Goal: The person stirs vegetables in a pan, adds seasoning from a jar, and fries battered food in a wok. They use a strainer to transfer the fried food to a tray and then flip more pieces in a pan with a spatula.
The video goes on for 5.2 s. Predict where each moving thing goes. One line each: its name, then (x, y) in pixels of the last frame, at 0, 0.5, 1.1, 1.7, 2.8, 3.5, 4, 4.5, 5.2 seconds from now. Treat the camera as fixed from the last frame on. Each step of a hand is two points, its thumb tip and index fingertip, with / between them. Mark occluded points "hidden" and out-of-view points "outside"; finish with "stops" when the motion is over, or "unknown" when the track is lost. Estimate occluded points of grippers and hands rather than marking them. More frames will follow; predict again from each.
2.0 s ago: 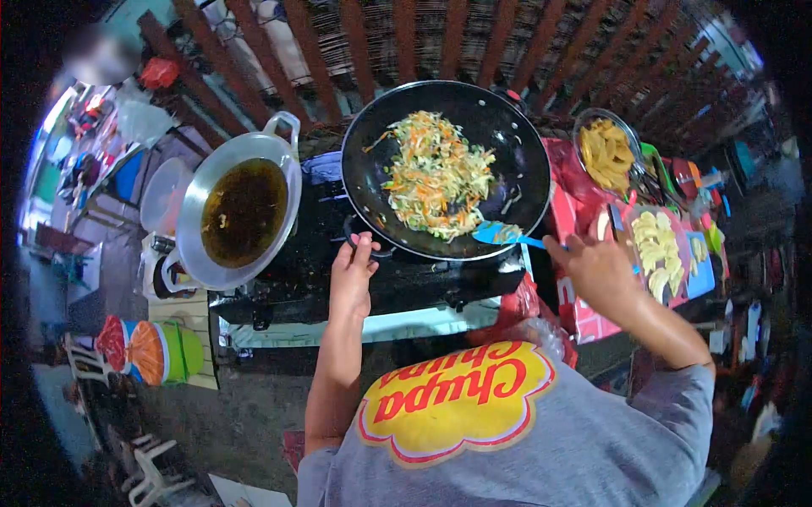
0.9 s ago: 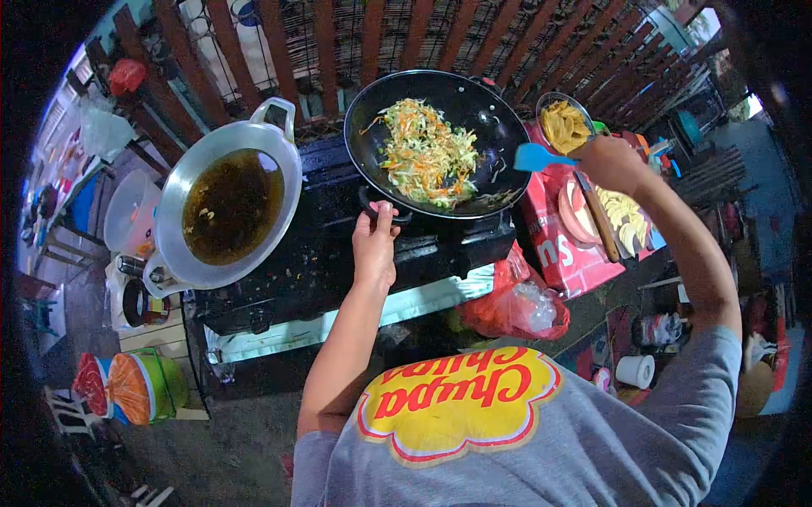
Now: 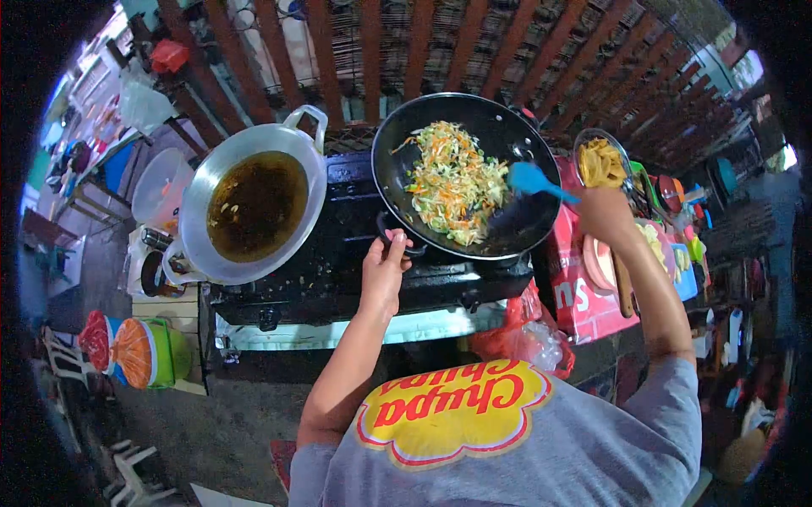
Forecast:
blue spatula: (540, 184) (473, 116) (482, 167) (484, 172) (499, 219) hidden hidden hidden hidden
left hand: (401, 234)/(405, 233) (401, 233)/(404, 233) (399, 232)/(404, 232) (403, 232)/(406, 234) (420, 266)/(395, 258) (684, 341)/(679, 342) (719, 317)/(716, 319) (710, 312)/(710, 311) (729, 265)/(728, 264)
right hand: (578, 210)/(579, 204) (521, 122)/(509, 116) (535, 154)/(522, 145) (534, 192)/(529, 188) (543, 384)/(544, 373) (647, 404)/(645, 401) (667, 394)/(665, 396) (700, 364)/(698, 366) (731, 293)/(730, 292)

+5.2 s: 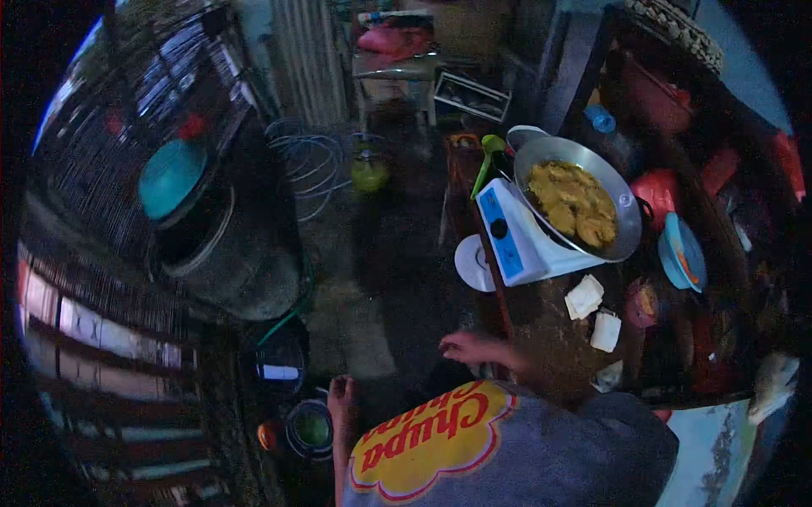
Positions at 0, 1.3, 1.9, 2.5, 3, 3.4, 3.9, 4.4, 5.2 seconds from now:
small metal mesh strainer: hidden (523, 124) (523, 133) (510, 128) (493, 99) (556, 415) hidden hidden hidden
left hand: (352, 380)/(351, 380) (377, 131)/(378, 136) (393, 131)/(394, 136) (407, 141)/(410, 146) (418, 210)/(421, 213) (451, 348)/(454, 347) (532, 497)/(531, 492) outside outside
right hand: (445, 358)/(440, 349) (511, 143)/(527, 142) (510, 153)/(519, 152) (484, 152)/(501, 151) (463, 166)/(491, 157) (458, 441)/(460, 456) outside unknown

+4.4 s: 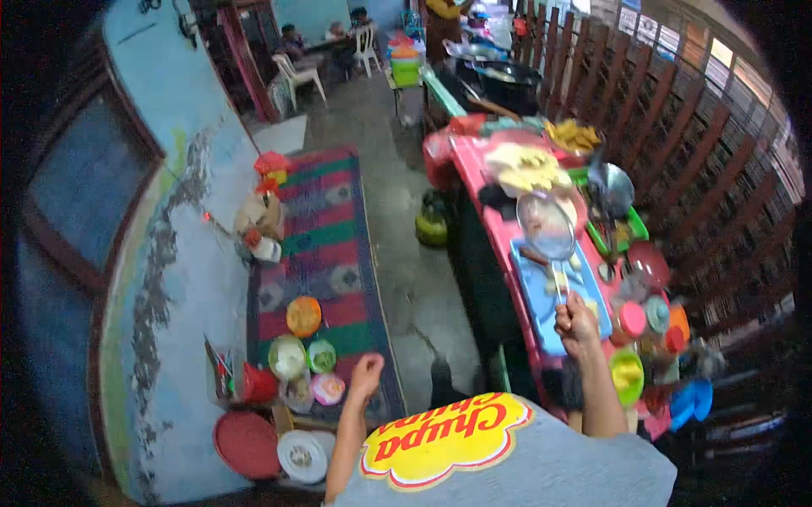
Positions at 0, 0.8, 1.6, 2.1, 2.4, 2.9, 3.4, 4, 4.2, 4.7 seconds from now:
small metal mesh strainer: (547, 227) (403, 62) (470, 43) (476, 48) (466, 46) (476, 44) (461, 53) (478, 46) (482, 48) (464, 47)
left hand: (381, 361)/(379, 360) (300, 231)/(299, 238) (323, 152)/(320, 157) (369, 89)/(367, 93) (380, 100)/(377, 104) (380, 95)/(379, 97) (393, 91)/(392, 93) (392, 89)/(391, 92) (393, 98)/(392, 100) (394, 91)/(392, 94)
right hand: (571, 292)/(561, 288) (421, 80)/(417, 82) (473, 47)/(478, 48) (474, 57)/(479, 53) (462, 53)/(467, 52) (469, 48)/(474, 47) (455, 53)/(460, 55) (469, 49)/(474, 48) (473, 52)/(478, 50) (458, 51)/(462, 52)

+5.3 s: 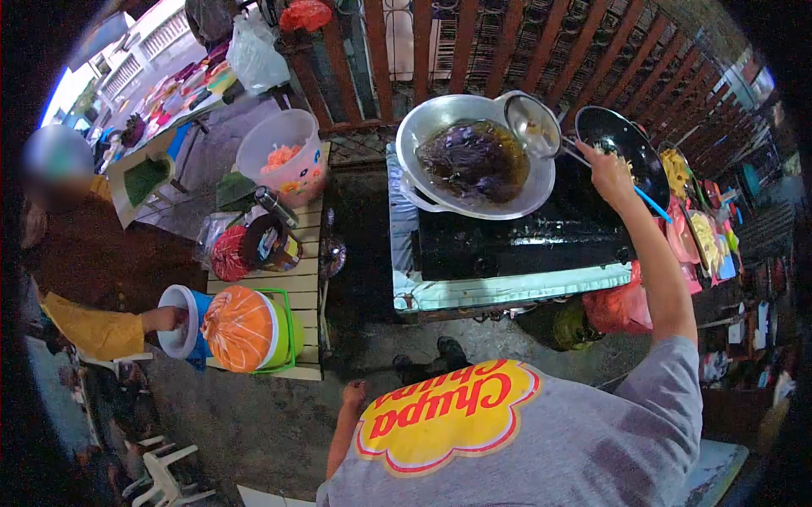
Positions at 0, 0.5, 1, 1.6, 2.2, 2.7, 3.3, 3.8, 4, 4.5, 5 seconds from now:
small metal mesh strainer: (533, 127) (466, 163) (520, 110) (454, 149) (514, 123) (462, 160) (530, 130) (475, 166) (479, 163) (500, 171) (521, 197)
left hand: (364, 383)/(360, 382) (364, 383)/(360, 384) (367, 386)/(365, 387) (372, 386)/(369, 386) (373, 386)/(371, 386) (375, 385)/(371, 387) (379, 387)/(373, 390) (390, 386)/(384, 388) (396, 390)/(391, 393) (391, 387)/(388, 387) (388, 407)/(386, 410)
right hand: (595, 159)/(583, 144) (523, 195)/(513, 187) (577, 147)/(564, 127) (518, 179)/(507, 169) (574, 156)/(559, 140) (526, 185)/(515, 175) (592, 154)/(574, 139) (537, 193)/(526, 184) (545, 196)/(533, 182) (556, 220)/(547, 204) (584, 235)/(572, 222)

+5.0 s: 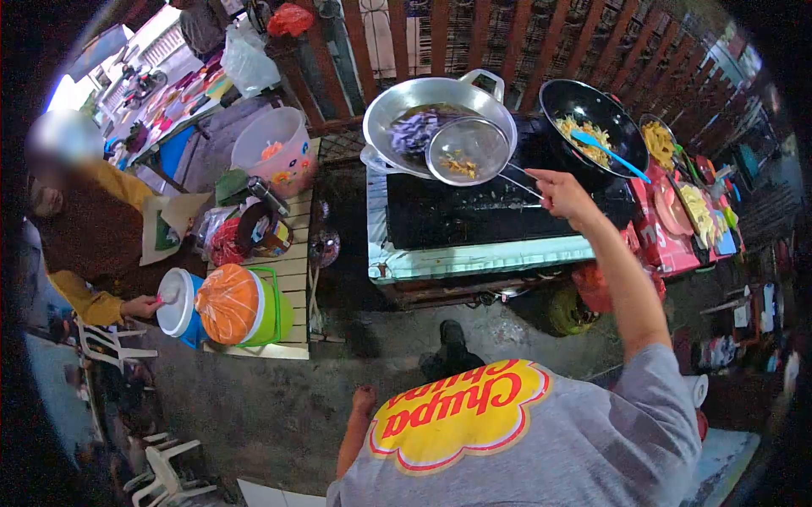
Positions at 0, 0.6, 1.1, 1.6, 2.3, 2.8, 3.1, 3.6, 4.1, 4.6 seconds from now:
small metal mesh strainer: (469, 152) (522, 149) (551, 145) (526, 134) (565, 125) (686, 120) (713, 130) (729, 173) (716, 170) (676, 149)
large wooden-handled strainer with fritters: (658, 143) (658, 143) (658, 143) (658, 143) (658, 143) (658, 143) (658, 143) (662, 146) (666, 135) (671, 129)
left hand: (374, 387)/(374, 391) (402, 368)/(399, 371) (459, 367)/(454, 370) (474, 335)/(474, 335) (514, 332)/(509, 335) (603, 315)/(603, 324) (675, 253)/(671, 258) (691, 205)/(692, 213) (709, 212)/(703, 210) (726, 232)/(719, 226)
right hand: (538, 183)/(526, 173) (549, 177)/(536, 168) (555, 167)/(541, 160) (555, 160)/(542, 152) (564, 145)/(553, 149) (674, 135)/(669, 135) (708, 148)/(706, 149) (725, 189)/(723, 191) (710, 190)/(706, 186) (663, 166)/(663, 164)

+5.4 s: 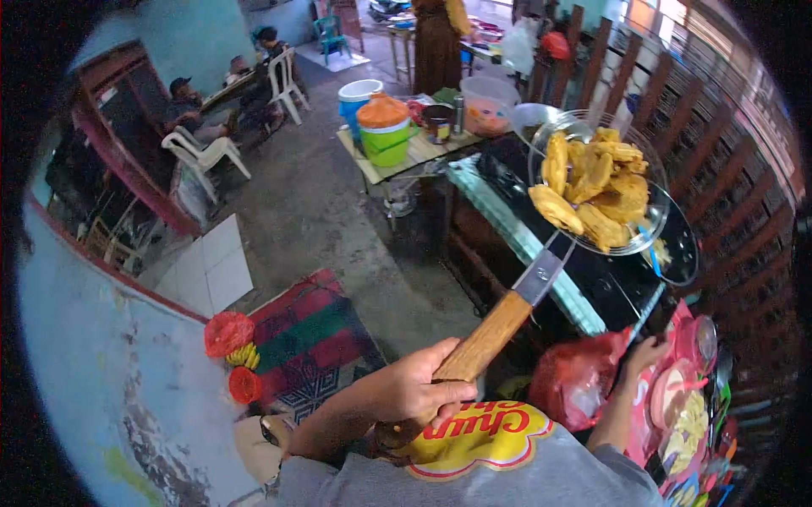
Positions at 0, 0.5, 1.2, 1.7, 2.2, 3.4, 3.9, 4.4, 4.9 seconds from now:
large wooden-handled strainer with fritters: (596, 184) (340, 120) (282, 85) (307, 56) (336, 37) (453, 14) (473, 19) stops
small translucent white plastic bag: hidden hidden hidden hidden hidden (421, 7) (445, 18) (446, 24) (451, 27)
left hand: (472, 392)/(473, 375) (306, 202)/(306, 205) (263, 108)/(263, 112) (285, 69)/(286, 72) (311, 44)/(312, 46) (402, 11)/(403, 13) (448, 22)/(449, 24) stops
right hand: (656, 337)/(664, 335) (443, 236)/(439, 229) (268, 101)/(263, 111) (285, 67)/(286, 70) (314, 44)/(314, 47) (423, 11)/(424, 13) (450, 14)/(451, 16) stops

